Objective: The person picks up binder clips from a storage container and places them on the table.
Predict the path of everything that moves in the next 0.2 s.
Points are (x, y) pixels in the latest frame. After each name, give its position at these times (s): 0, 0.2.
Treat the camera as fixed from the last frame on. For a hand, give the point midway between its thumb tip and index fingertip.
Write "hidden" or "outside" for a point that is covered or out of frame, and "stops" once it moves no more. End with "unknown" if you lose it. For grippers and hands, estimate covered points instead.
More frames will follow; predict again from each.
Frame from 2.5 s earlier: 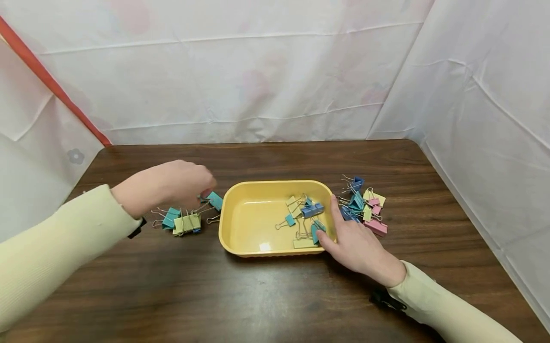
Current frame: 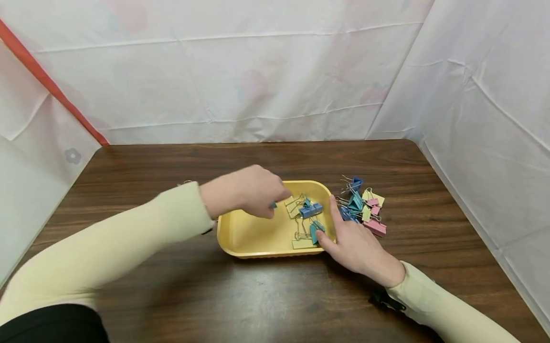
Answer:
small teal binder clip: (274, 205) (241, 191)
left hand: (261, 206) (236, 196)

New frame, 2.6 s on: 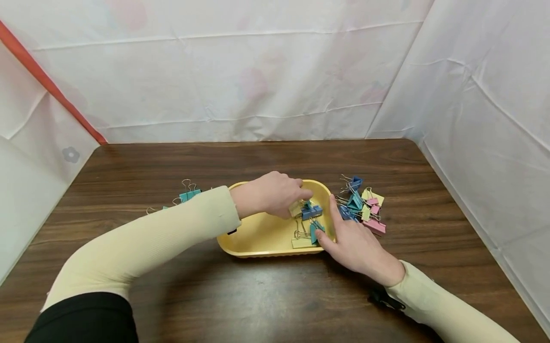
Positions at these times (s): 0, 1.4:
yellow binder clip: (297, 208) (190, 196)
left hand: (291, 208) (183, 190)

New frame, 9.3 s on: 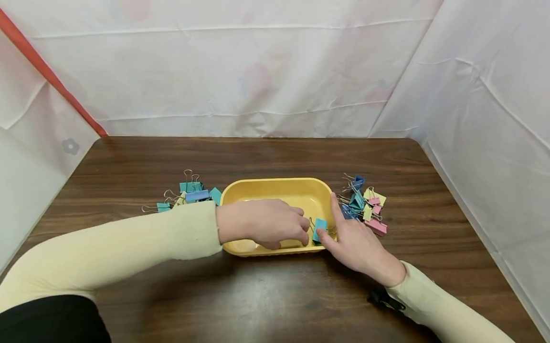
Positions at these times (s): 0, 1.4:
large yellow binder clip: (290, 244) (209, 174)

